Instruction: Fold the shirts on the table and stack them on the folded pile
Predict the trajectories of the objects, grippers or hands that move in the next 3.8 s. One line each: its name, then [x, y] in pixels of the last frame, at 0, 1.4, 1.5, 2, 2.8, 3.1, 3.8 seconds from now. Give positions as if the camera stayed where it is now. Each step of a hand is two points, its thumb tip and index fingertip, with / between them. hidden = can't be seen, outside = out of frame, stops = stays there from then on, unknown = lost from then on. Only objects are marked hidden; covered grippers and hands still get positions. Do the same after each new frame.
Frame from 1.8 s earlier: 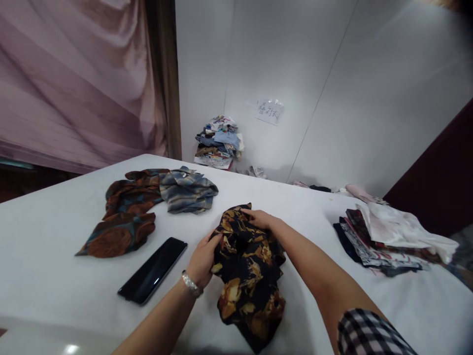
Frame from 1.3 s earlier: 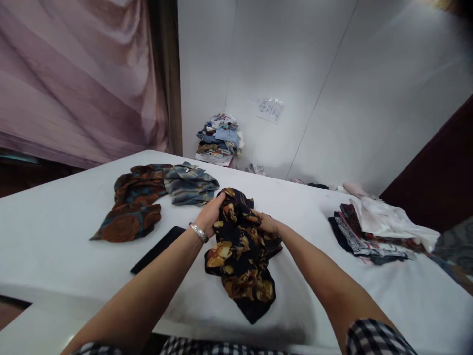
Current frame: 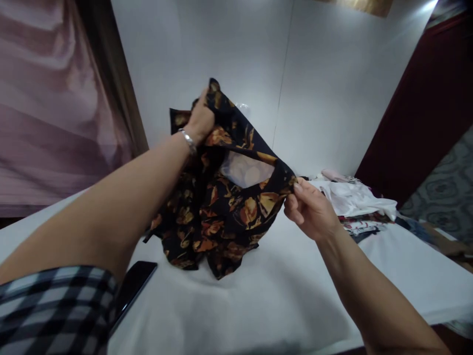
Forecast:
black and gold floral shirt: [218, 192] [255, 228] [254, 229] [246, 231] [241, 231] [240, 231] [240, 227]
right hand: [294, 186]/[294, 192] [321, 252]/[316, 247] [319, 263]/[314, 258] [300, 268]/[293, 261] [266, 288]/[265, 271] [316, 251]/[311, 249] [253, 266]/[252, 245]

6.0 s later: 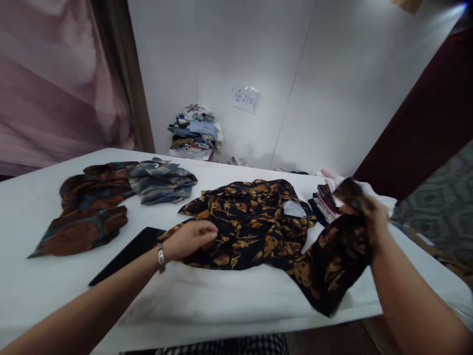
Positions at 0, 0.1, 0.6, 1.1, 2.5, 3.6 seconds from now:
black and gold floral shirt: hidden [246, 230] [243, 232] [241, 231] [236, 211] [246, 216]
left hand: [213, 233]/[215, 235] [209, 207]/[209, 210] [216, 191]/[212, 193] [224, 189]/[220, 186] [165, 208]/[165, 208] [201, 250]/[210, 249]

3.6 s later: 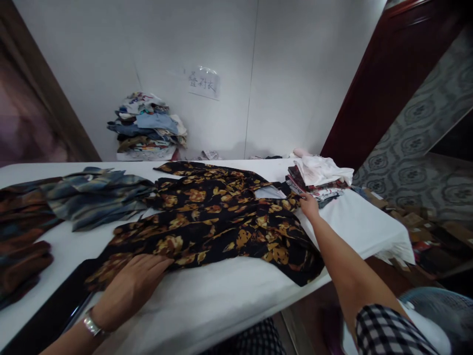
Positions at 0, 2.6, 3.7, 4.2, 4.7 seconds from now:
black and gold floral shirt: [218, 217] [208, 211] [210, 222] [214, 229] [218, 231]
right hand: [297, 201]/[295, 197] [278, 227]/[277, 211] [296, 233]/[293, 233] [307, 242]/[305, 237] [313, 234]/[311, 231]

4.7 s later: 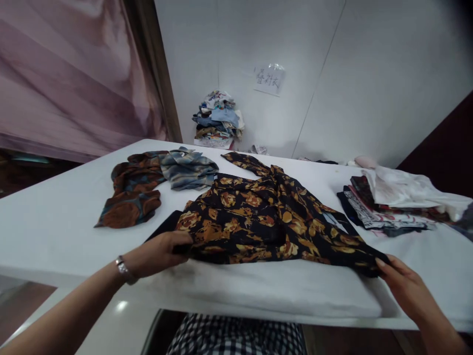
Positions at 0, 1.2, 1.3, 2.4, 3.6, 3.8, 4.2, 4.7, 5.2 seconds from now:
black and gold floral shirt: [262, 219] [264, 207] [263, 208] [263, 207] [263, 207] [261, 207] [262, 209] stops
right hand: [378, 260]/[374, 256] [348, 232]/[346, 218] [333, 212]/[328, 206] [352, 148]/[346, 152] [343, 239]/[329, 225] [341, 248]/[327, 239] [332, 254]/[324, 242] [364, 246]/[367, 239] [373, 249]/[364, 241]

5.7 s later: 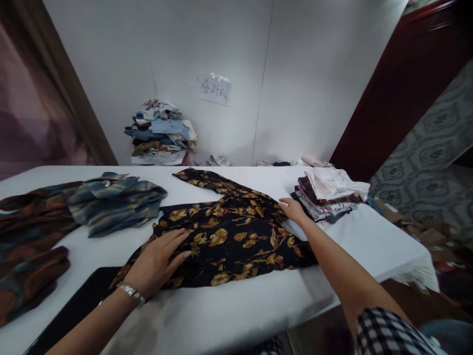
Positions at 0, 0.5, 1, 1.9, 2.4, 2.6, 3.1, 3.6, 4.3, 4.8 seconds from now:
left hand: [188, 252]/[189, 235] [193, 261]/[195, 242] [195, 215]/[193, 212] [200, 206]/[197, 204] [198, 211]/[195, 204] [198, 211]/[195, 204] [198, 203]/[195, 203] [194, 199]/[195, 197] [181, 229]/[185, 233] [173, 227]/[181, 227]
right hand: [279, 203]/[278, 201] [287, 199]/[286, 200] [268, 192]/[265, 191] [272, 184]/[272, 189] [250, 186]/[251, 186] [251, 184]/[251, 184] [273, 162]/[273, 162] [257, 180]/[260, 183] [296, 200]/[294, 197] [291, 199]/[290, 198]

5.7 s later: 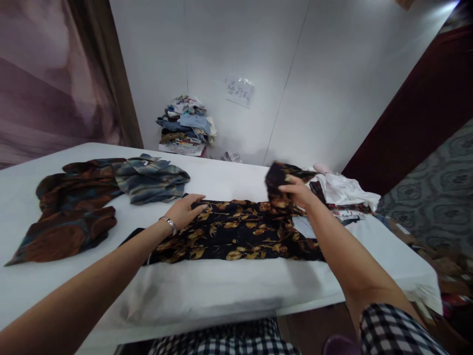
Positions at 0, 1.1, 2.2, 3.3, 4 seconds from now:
left hand: [206, 205]/[206, 198] [215, 246]/[216, 232] [208, 209]/[205, 200] [204, 222]/[206, 218] [202, 220]/[205, 214]
right hand: [279, 188]/[277, 180] [289, 204]/[284, 202] [271, 201]/[270, 195] [281, 211]/[278, 205] [310, 211]/[303, 206]

